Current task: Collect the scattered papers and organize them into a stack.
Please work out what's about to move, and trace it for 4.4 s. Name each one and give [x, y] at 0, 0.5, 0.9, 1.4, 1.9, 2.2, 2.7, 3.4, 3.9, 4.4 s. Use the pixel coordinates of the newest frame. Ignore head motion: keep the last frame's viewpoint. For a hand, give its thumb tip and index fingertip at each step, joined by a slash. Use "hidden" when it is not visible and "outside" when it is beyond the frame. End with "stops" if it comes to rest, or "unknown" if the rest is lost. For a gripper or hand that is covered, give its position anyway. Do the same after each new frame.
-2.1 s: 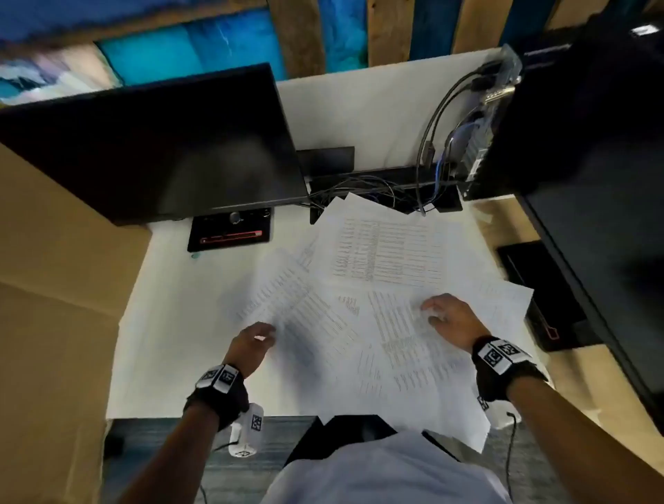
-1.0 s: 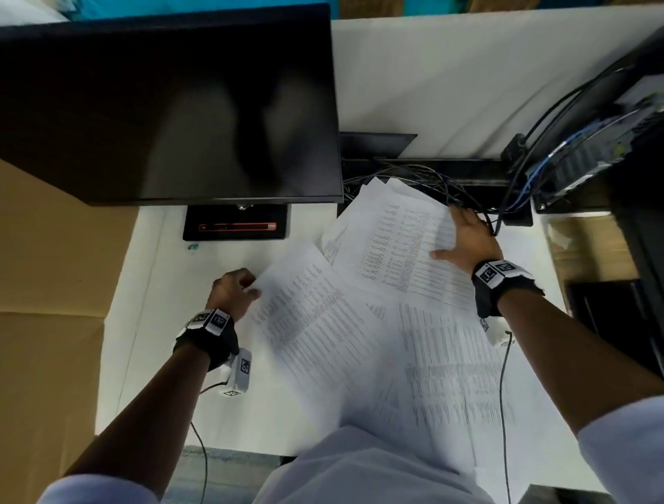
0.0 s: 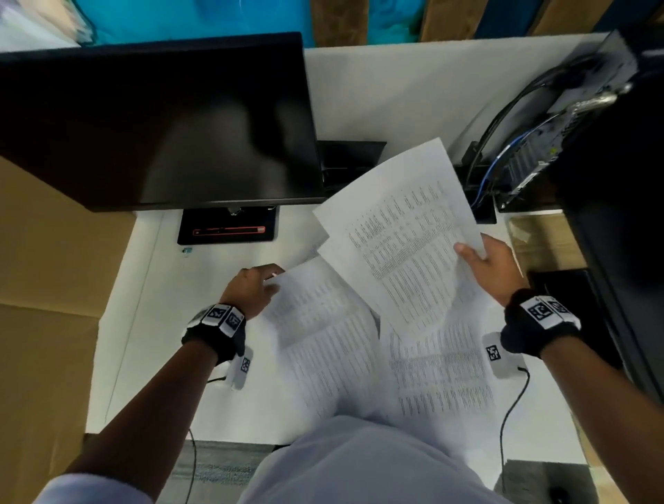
stack of printed papers: [324, 338] [343, 324] [352, 303] [320, 291] [359, 377] [338, 332] [348, 326] [330, 332] stops
printed paper sheets: [399, 239] [446, 288] [445, 255] [442, 238] [363, 261] [405, 222] [357, 320] hidden hidden hidden
printed paper sheets: hidden hidden hidden hidden hidden hidden [477, 330] [435, 348] stops
left hand: [276, 286]/[282, 275] [289, 307]/[288, 311] [320, 327]/[318, 321] [279, 325]/[282, 318] [327, 312]/[343, 323] [312, 339]/[307, 330] [296, 314]/[305, 321] [301, 334]/[296, 325] stops
right hand: [460, 244]/[456, 236] [487, 287]/[504, 280] [487, 280]/[490, 260] [479, 260]/[476, 236] [404, 268]/[406, 261] [455, 233]/[454, 235] [401, 316]/[404, 303] [450, 333]/[492, 312] [452, 320]/[510, 295] [461, 320]/[516, 286]

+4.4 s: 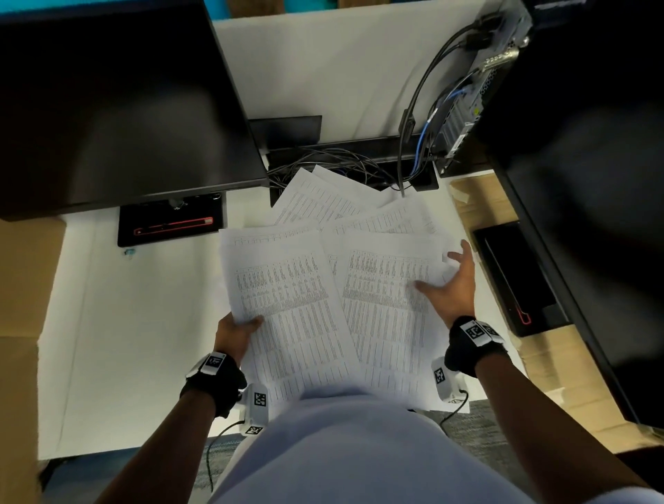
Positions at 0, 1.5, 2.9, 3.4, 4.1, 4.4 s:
stack of printed papers: [293, 312] [293, 305] [341, 296] [323, 299] [277, 310] [281, 309]
printed paper sheets: [389, 312] [402, 317] [362, 296] hidden hidden hidden
left hand: [262, 319]/[256, 311] [260, 305]/[252, 300] [283, 284]/[280, 284] [294, 303]/[287, 295] [244, 314]/[234, 308] [248, 312]/[237, 304]
right hand: [415, 282]/[460, 243] [428, 291]/[437, 282] [396, 257]/[406, 246] [357, 288]/[366, 268] [387, 286]/[417, 256] [360, 289]/[384, 249]

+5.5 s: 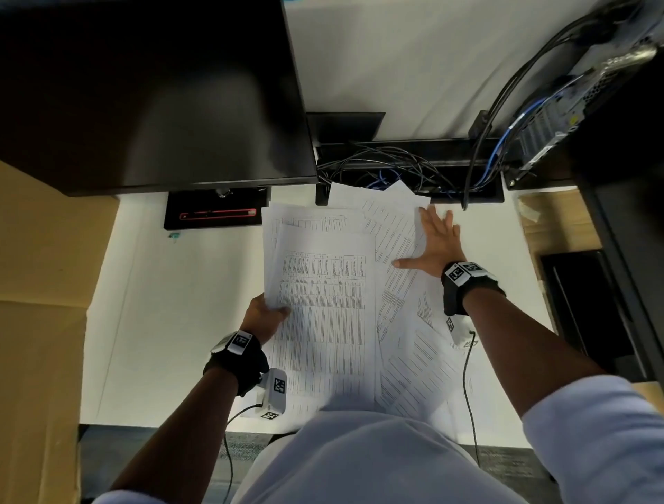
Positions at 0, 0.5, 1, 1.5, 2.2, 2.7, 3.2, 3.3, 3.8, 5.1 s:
stack of printed papers: [324, 310] [325, 310] [323, 311] [309, 313] [341, 314] [309, 319] [309, 319] [310, 319] [312, 319] [332, 316]
printed paper sheets: [394, 239] [394, 243] [405, 257] [393, 259] [357, 305] hidden hidden hidden hidden hidden
printed paper sheets: hidden hidden hidden hidden hidden [406, 307] [398, 303] [397, 304] [407, 305] [382, 305]
left hand: [289, 310]/[283, 298] [289, 308]/[284, 298] [289, 310]/[284, 298] [276, 312]/[268, 303] [285, 296]/[289, 296] [279, 321]/[274, 313] [279, 322]/[274, 313] [278, 321]/[274, 312] [280, 321]/[275, 312] [290, 299]/[289, 295]
right hand: [394, 263]/[424, 209] [397, 275]/[410, 204] [420, 243]/[438, 205] [417, 267]/[423, 257] [395, 302]/[397, 270] [415, 271]/[454, 239] [407, 297]/[431, 251] [408, 297]/[437, 252] [411, 319]/[433, 293] [419, 271]/[425, 246]

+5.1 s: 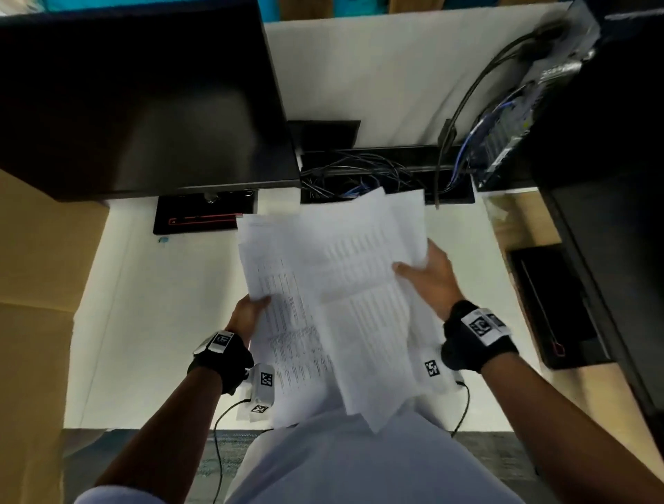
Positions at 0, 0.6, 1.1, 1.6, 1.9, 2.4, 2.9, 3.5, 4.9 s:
stack of printed papers: [316, 310] [308, 317] [307, 317] [303, 317] [278, 311] [310, 317] [327, 311] [277, 320] [296, 346]
printed paper sheets: [363, 296] [390, 275] [397, 292] [397, 277] [415, 246] [379, 287] [342, 301] [371, 305] [387, 218]
left hand: [276, 296]/[276, 293] [285, 319]/[279, 307] [282, 320]/[280, 309] [276, 317]/[271, 305] [246, 306]/[240, 296] [283, 304]/[280, 300] [284, 312]/[279, 307] [256, 323]/[247, 309] [276, 308]/[270, 303]
right hand: [396, 263]/[402, 240] [386, 278]/[389, 259] [392, 288]/[422, 241] [395, 277]/[421, 237] [451, 263]/[441, 222] [409, 259]/[417, 237] [380, 283]/[387, 284] [378, 292]/[412, 250] [453, 197]/[463, 181]

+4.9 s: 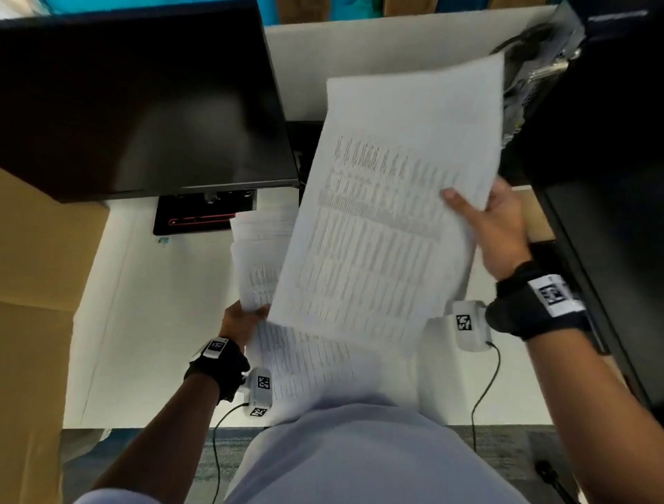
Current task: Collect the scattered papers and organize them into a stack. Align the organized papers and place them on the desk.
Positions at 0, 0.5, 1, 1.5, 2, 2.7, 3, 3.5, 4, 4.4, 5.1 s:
stack of printed papers: [296, 343] [329, 308] [320, 263] [329, 279] [305, 140] [307, 187] [318, 213] [327, 219] [327, 193] [330, 232] [327, 236]
left hand: [275, 305]/[269, 300] [304, 299]/[299, 297] [281, 269]/[285, 252] [293, 274]/[298, 260] [279, 205]/[267, 173] [273, 207]/[249, 179] [248, 194]/[242, 189] [239, 172]/[239, 203] [285, 204]/[266, 175] [278, 216]/[262, 207] [272, 201]/[266, 223]
right hand: [448, 191]/[457, 177] [374, 289]/[378, 271] [366, 263]/[360, 245] [367, 262]/[364, 250] [363, 193]/[378, 168] [360, 210]/[377, 186] [357, 241]/[370, 224] [354, 244]/[362, 226] [359, 206]/[375, 183] [357, 227]/[363, 207] [388, 168]/[378, 194]

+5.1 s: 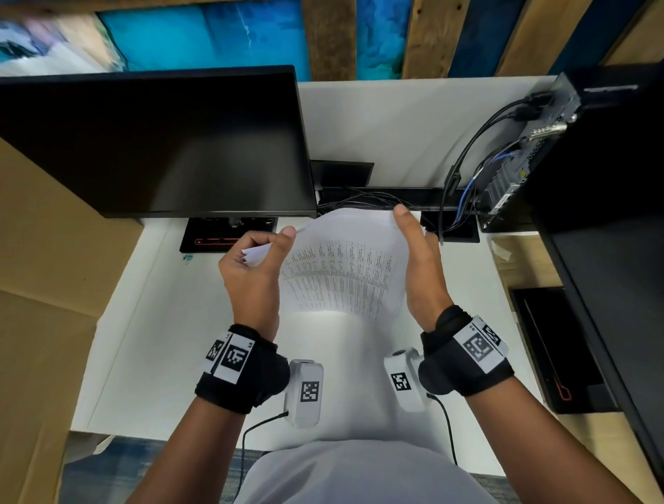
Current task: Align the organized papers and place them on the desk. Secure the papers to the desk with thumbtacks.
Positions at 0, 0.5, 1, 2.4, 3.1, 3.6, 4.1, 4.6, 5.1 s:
stack of printed papers: [337, 263] [332, 264] [329, 266] [337, 273] [331, 279] [323, 257] [323, 264] [314, 279] [236, 344]
left hand: [291, 229]/[283, 248] [287, 219]/[280, 238] [328, 254]/[316, 240] [283, 284]/[279, 273] [284, 267]/[287, 258] [260, 245]/[249, 227] [293, 271]/[284, 260] [285, 294]/[278, 282] [198, 337]/[195, 346]
right hand: [395, 207]/[386, 229] [380, 222]/[373, 237] [336, 244]/[342, 230] [401, 256]/[393, 252] [361, 257]/[367, 225] [353, 241]/[359, 234] [347, 272]/[365, 260] [345, 295]/[362, 290] [293, 278]/[295, 254]

